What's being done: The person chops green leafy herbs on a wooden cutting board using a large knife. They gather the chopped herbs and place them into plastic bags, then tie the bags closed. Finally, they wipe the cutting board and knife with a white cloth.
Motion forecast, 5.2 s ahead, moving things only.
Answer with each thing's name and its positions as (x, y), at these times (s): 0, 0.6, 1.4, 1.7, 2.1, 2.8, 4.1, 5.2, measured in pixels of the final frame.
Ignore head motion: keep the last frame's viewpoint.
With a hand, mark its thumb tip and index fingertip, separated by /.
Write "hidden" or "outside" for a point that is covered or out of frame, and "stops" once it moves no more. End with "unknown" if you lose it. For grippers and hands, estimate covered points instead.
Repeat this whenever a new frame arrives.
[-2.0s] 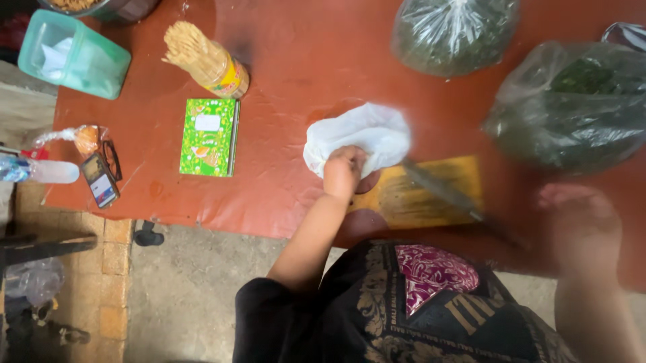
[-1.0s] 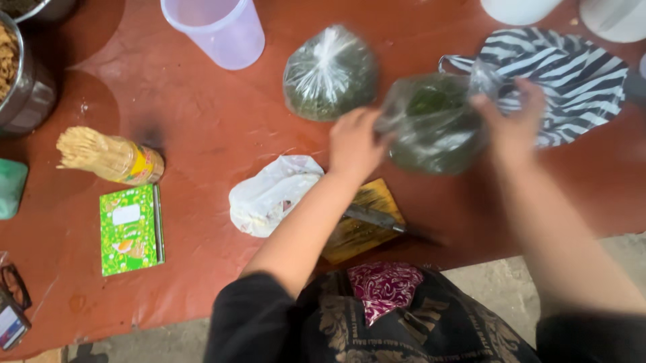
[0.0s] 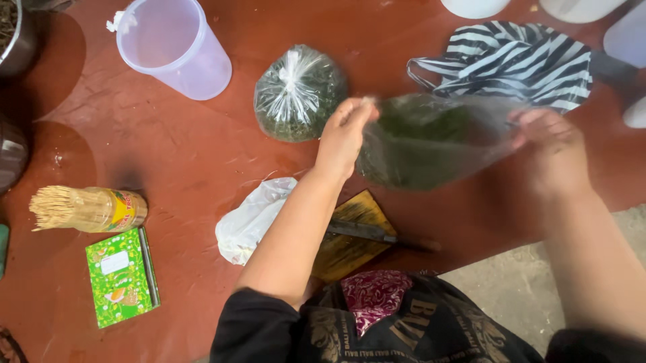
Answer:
clear plastic bag of chopped herbs: (424, 141) (424, 169) (422, 144) (411, 148) (401, 150) (402, 147) (392, 154) (394, 156)
left hand: (372, 118)/(376, 122) (382, 180)/(386, 184) (374, 89)/(379, 87) (353, 80)/(357, 83) (339, 94)/(337, 91) (410, 168)/(409, 144) (391, 168)/(386, 150) (407, 144)/(406, 130)
right hand: (529, 143)/(523, 144) (541, 176)/(540, 175) (574, 101)/(571, 104) (540, 113)/(532, 119) (513, 139)/(503, 127) (491, 145)/(494, 137) (404, 171)/(401, 168) (390, 194)/(389, 188)

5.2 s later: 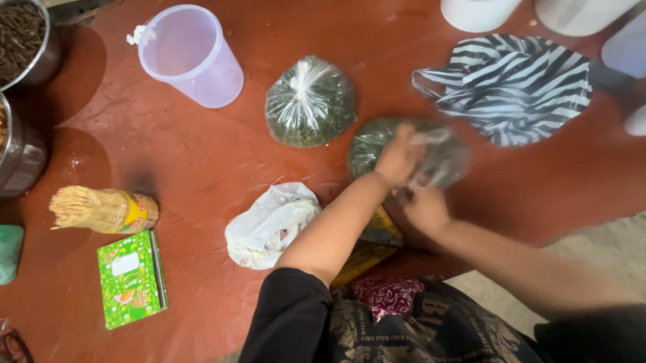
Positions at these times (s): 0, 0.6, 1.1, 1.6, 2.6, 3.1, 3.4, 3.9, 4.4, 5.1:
left hand: (415, 146)/(413, 132) (421, 143)/(405, 126) (418, 151)/(422, 130) (422, 148)/(405, 121) (418, 158)/(416, 138) (391, 157)/(391, 153) (368, 168)/(366, 165) (385, 167)/(388, 164) (359, 162)/(363, 163) (420, 167)/(422, 147)
right hand: (398, 194)/(397, 188) (430, 167)/(427, 157) (416, 151)/(415, 141) (421, 142)/(416, 134) (416, 145)/(413, 147) (443, 123)/(436, 100) (445, 149)/(440, 136) (456, 118)/(450, 118) (468, 117)/(468, 115) (423, 142)/(418, 138)

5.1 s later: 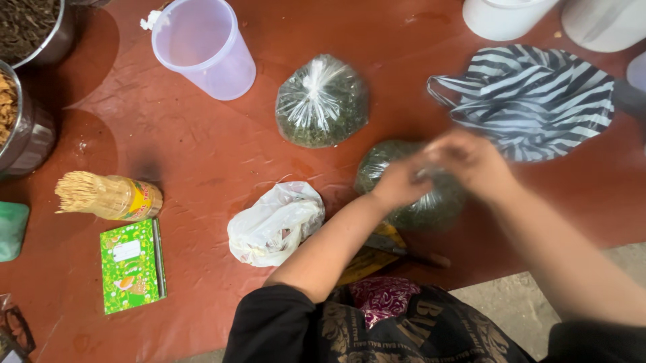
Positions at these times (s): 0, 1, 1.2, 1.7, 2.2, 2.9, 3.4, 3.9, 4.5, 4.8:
clear plastic bag of chopped herbs: (411, 185) (407, 186) (407, 185) (409, 185) (409, 184) (412, 185) (409, 185) (419, 180) (421, 108) (415, 108)
left hand: (428, 180)/(431, 159) (426, 177)/(406, 143) (421, 176)/(413, 150) (421, 176)/(423, 157) (422, 178)/(421, 174) (409, 189)/(412, 184) (372, 179)/(360, 176) (374, 160)/(366, 158) (372, 158)/(369, 149) (338, 184)/(338, 173)
right hand: (433, 157)/(428, 153) (429, 173)/(427, 167) (428, 178)/(423, 172) (429, 176)/(425, 173) (431, 174)/(427, 157) (449, 168)/(445, 165) (421, 189)/(417, 174) (429, 162)/(426, 158) (435, 93)/(436, 85) (428, 97)/(435, 77)

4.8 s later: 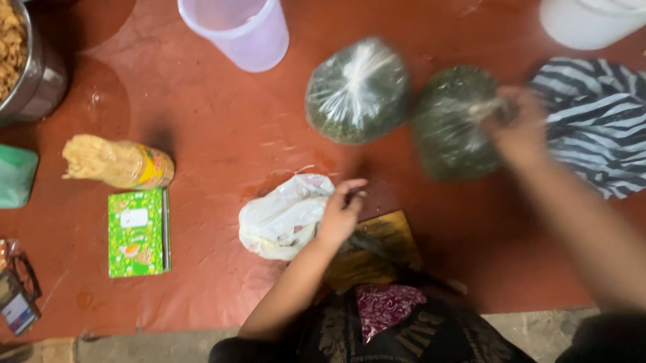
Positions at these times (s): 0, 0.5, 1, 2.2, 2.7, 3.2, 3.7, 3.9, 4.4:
clear plastic bag of chopped herbs: (461, 123) (450, 136) stops
white plastic bag: (285, 216) (285, 216) (299, 219) (283, 212) (286, 220) (278, 212) (281, 199) (291, 198) hidden
large knife with wooden handle: (404, 264) (396, 248) (404, 252) (382, 278) (373, 275) (371, 251) (388, 259) stops
left hand: (360, 197)/(362, 185) (240, 252)/(234, 243) (286, 231)/(265, 212) (291, 243)/(286, 209) (279, 214)/(280, 201) (276, 222)/(272, 204) (288, 218)/(280, 201) (317, 200)/(306, 185) unknown
right hand: (483, 119)/(498, 97) (403, 267)/(404, 244) (418, 295)/(424, 278) (375, 328)/(378, 325) (366, 320)/(369, 313) (370, 293)/(384, 281) (578, 298)/(596, 286) outside outside

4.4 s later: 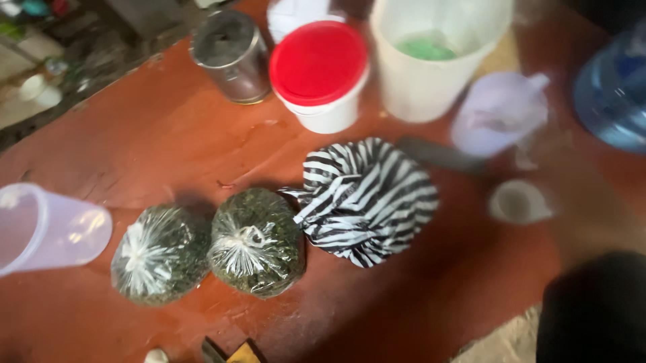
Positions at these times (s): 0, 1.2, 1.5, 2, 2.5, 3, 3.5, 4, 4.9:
large knife with wooden handle: (214, 351) (214, 351) (214, 351) (214, 351) (214, 351) outside outside outside outside
wooden cutting board: (242, 355) (242, 355) (242, 355) (242, 355) (242, 355) outside outside outside outside
small white wiping tissue: (530, 146) (391, 274) (292, 300) (330, 318) (307, 320) (368, 341) (277, 333) (277, 311) (193, 320)
right hand: (546, 115)/(543, 111) (366, 310)/(368, 303) (266, 339)/(269, 327) (311, 353)/(305, 340) (286, 360)/(281, 347) outside outside (250, 348)/(249, 354) (168, 353)/(156, 343)

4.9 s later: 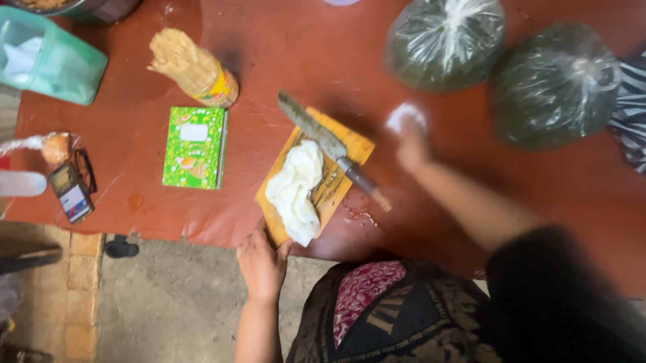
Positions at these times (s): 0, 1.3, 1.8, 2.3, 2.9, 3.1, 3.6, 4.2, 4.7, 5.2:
white plastic bag: (296, 191) (328, 157) (303, 163) (311, 162) (351, 165) (353, 160) (353, 158) (321, 147) (295, 148) (300, 140)
large knife with wooden handle: (335, 151) (378, 117) (352, 127) (364, 132) (398, 134) (394, 143) (389, 151) (357, 141) (334, 141) (338, 129)
wooden cutting board: (313, 177) (350, 143) (326, 152) (335, 153) (373, 156) (374, 152) (374, 150) (346, 139) (323, 137) (328, 126)
small white wiping tissue: (406, 118) (540, 211) (382, 197) (468, 217) (426, 167) (409, 184) (382, 208) (510, 212) (380, 173) (454, 144)
left hand: (293, 242)/(264, 218) (321, 211)/(290, 196) (298, 217)/(266, 193) (300, 216)/(271, 199) (331, 212)/(308, 181) (334, 207)/(312, 179) (339, 203)/(315, 174) (310, 201)/(282, 187) (290, 204)/(259, 180) (301, 200)/(268, 176)
right hand: (401, 126)/(396, 110) (504, 212)/(519, 201) (369, 221)/(378, 194) (469, 221)/(469, 201) (405, 171)/(416, 162) (406, 180)/(403, 175) (382, 196)/(375, 186) (492, 191)/(491, 178) (375, 188)/(372, 168) (459, 156)/(459, 140)

